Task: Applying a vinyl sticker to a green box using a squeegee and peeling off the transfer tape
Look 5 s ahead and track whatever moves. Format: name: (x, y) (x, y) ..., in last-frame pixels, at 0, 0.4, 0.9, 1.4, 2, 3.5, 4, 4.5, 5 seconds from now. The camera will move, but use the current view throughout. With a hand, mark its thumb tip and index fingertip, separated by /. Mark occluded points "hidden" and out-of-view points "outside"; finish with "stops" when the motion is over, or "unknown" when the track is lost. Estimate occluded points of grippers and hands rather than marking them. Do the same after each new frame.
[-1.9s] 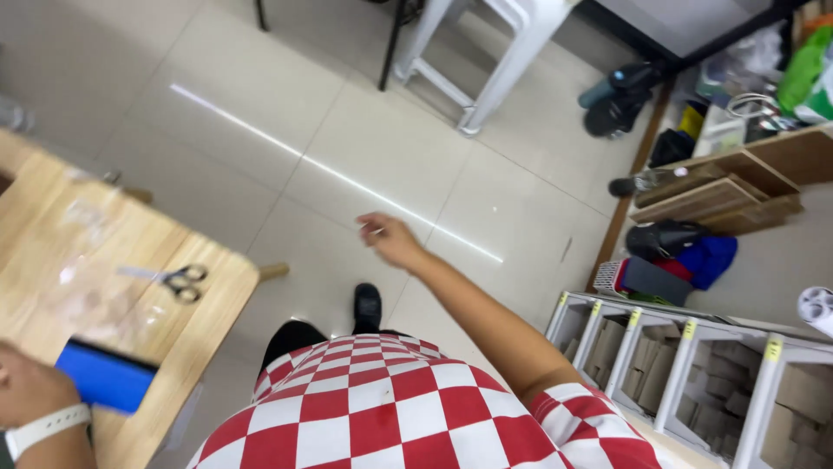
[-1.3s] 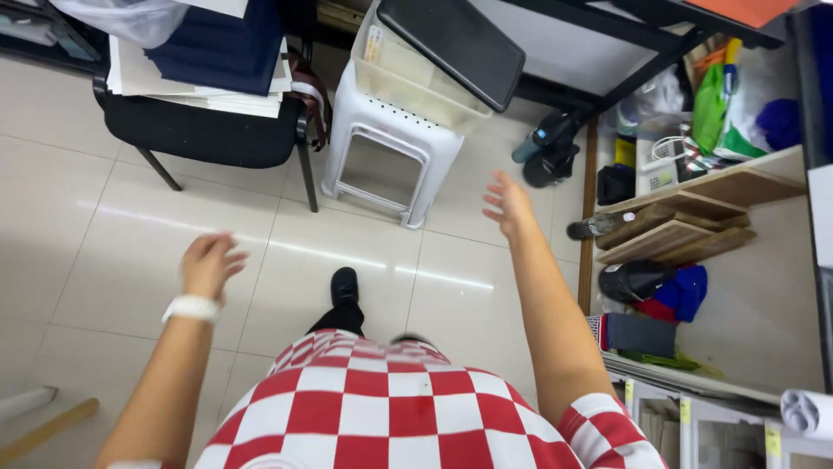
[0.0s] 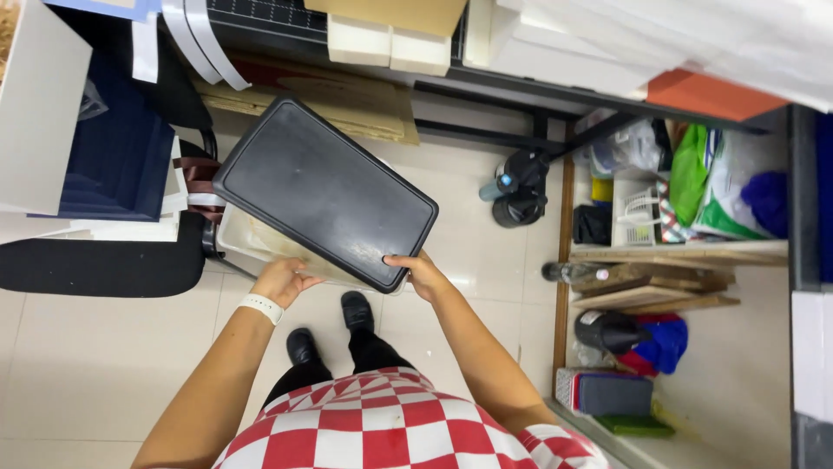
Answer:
clear plastic bin with black lid: (323, 195) (301, 269) (235, 353) (177, 384) (85, 269) (64, 270) (74, 268) (130, 284) (130, 284)
white plastic stool: (335, 260) (335, 260) (335, 203) (358, 238) (426, 349) (409, 363) (409, 363) (409, 363) (404, 372)
left hand: (304, 267)/(308, 256) (278, 340)/(284, 324) (234, 429)/(236, 400) (189, 466)/(196, 439) (111, 345)/(103, 345) (51, 290)/(73, 294) (49, 305)/(60, 322) (103, 351)/(109, 356) outside
right hand: (380, 257)/(395, 240) (369, 335)/(377, 308) (378, 237)/(403, 244) (382, 283)/(396, 289) (449, 403)/(456, 409) (158, 289)/(195, 256) (164, 294)/(208, 261) (263, 381)/(278, 353) (379, 459)/(382, 448)

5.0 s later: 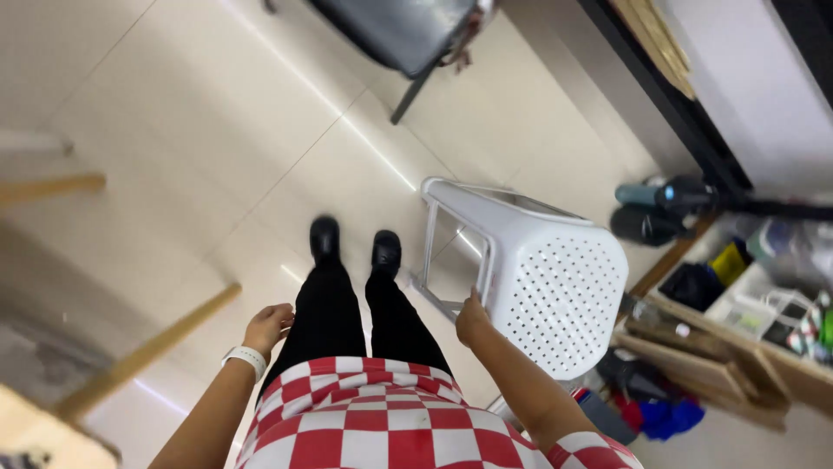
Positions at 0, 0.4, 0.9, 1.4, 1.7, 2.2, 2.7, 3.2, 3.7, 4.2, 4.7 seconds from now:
white plastic stool: (534, 280) (523, 289) (424, 353) (334, 427) outside outside outside outside outside outside outside
left hand: (291, 303)/(287, 303) outside/(242, 460) outside outside outside outside outside outside outside outside/(154, 467) outside
right hand: (472, 332)/(471, 325) (463, 337)/(470, 322) (385, 432)/(391, 411) outside/(304, 463) outside outside outside outside outside outside outside

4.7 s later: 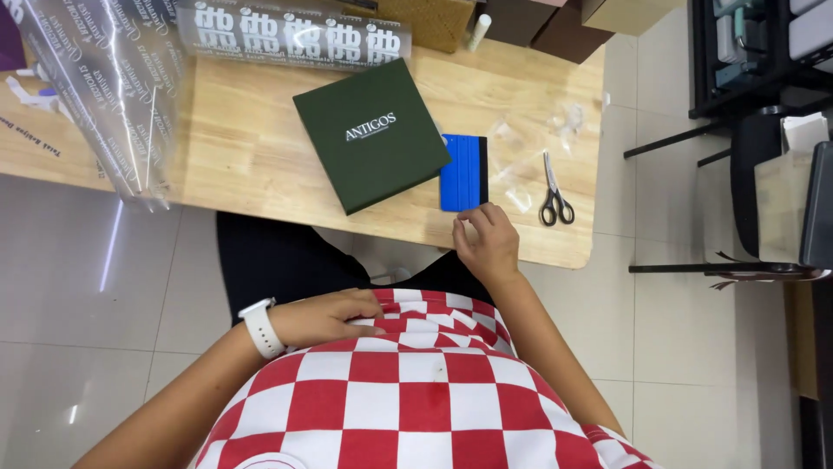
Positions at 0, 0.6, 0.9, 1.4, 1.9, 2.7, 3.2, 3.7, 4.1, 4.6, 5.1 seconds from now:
green ANTIGOS box: (371, 134) (371, 134) (374, 133) (396, 176) stops
blue squeegee: (463, 172) (466, 164) (476, 167) (548, 137) (457, 162) (449, 172) (470, 163) (426, 173) (445, 152) (475, 118) (474, 116)
left hand: (380, 331)/(380, 332) (382, 263)/(385, 266) (341, 125)/(287, 74) (374, 192)/(312, 139) (408, 221)/(349, 145) (408, 220)/(350, 145) (408, 219)/(349, 145) (406, 220)/(349, 145) (403, 217)/(348, 146) (398, 220)/(347, 143) (416, 199)/(378, 126)
right hand: (460, 219)/(461, 218) (441, 195)/(465, 166) (454, 181)/(489, 147) (549, 142)/(547, 125) (431, 162)/(461, 118) (421, 178)/(452, 132) (443, 157)/(478, 121) (403, 175)/(435, 130) (427, 149)/(461, 110) (492, 114)/(504, 94) (426, 152)/(417, 152)

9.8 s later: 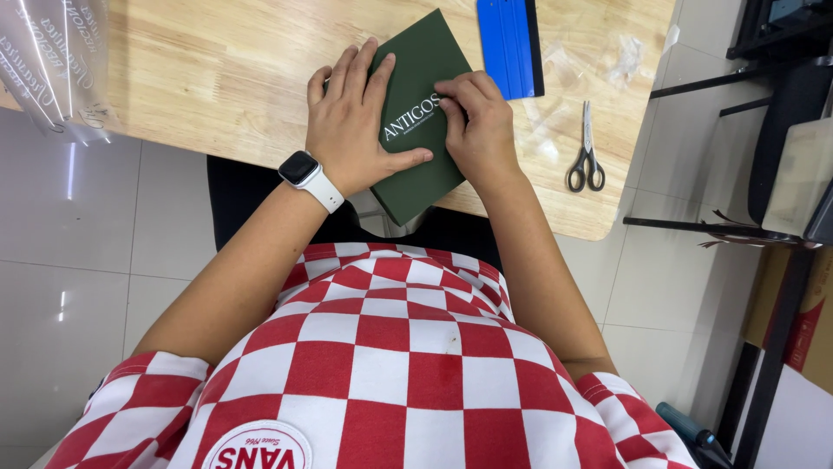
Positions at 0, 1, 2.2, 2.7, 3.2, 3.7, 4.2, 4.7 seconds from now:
right hand: (449, 98)/(436, 95) (440, 109)/(434, 92) (441, 110)/(439, 88) (442, 110)/(433, 100) (443, 114)/(435, 108) (436, 112)/(429, 97) (438, 117)/(429, 112) (441, 109)/(435, 103)

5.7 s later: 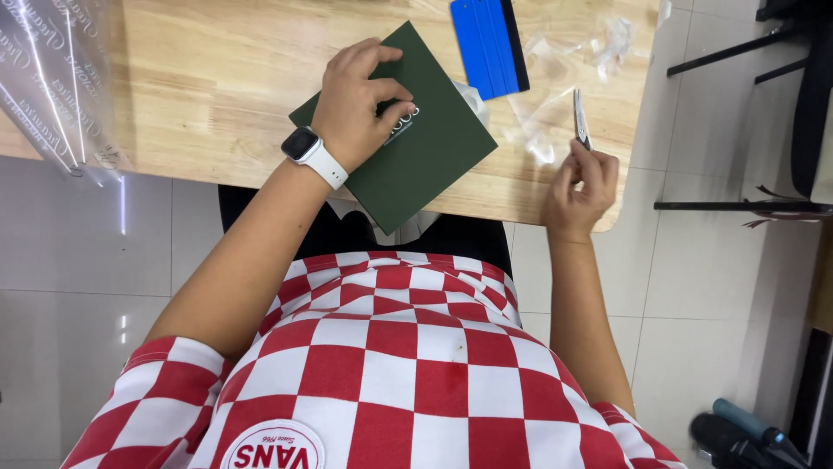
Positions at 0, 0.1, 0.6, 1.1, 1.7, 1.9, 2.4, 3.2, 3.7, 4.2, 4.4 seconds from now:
right hand: (579, 158)/(573, 141) (596, 163)/(591, 147) stops

